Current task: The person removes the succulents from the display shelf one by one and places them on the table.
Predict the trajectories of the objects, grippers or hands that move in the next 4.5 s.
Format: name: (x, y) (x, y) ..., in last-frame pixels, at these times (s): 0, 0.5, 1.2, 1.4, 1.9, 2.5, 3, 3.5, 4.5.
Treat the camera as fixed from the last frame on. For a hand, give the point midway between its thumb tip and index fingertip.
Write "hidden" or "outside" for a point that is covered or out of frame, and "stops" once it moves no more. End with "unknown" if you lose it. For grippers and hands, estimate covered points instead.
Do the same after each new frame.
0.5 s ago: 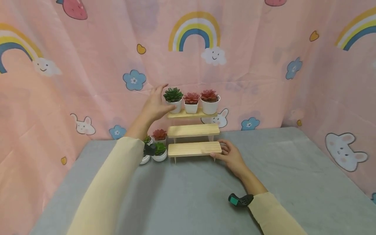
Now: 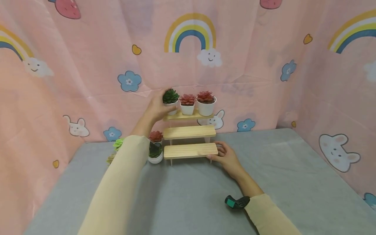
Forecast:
dark green succulent in tall white pot: (171, 101) (171, 102) (160, 118) (154, 129) (150, 155) (152, 165) stops
left hand: (181, 97) (180, 98) (171, 114) (165, 125) (162, 152) (163, 162) (163, 161) (171, 131) (197, 101)

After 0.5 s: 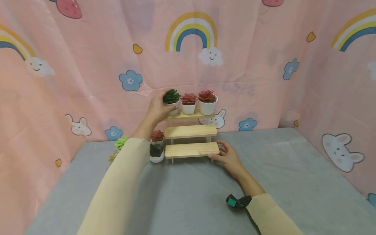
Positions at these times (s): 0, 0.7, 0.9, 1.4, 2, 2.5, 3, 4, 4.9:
dark green succulent in tall white pot: (172, 101) (161, 117) (155, 128) (151, 154) (153, 164) stops
left hand: (182, 98) (172, 113) (166, 125) (163, 151) (164, 162) (164, 160) (172, 130) (198, 100) (198, 102)

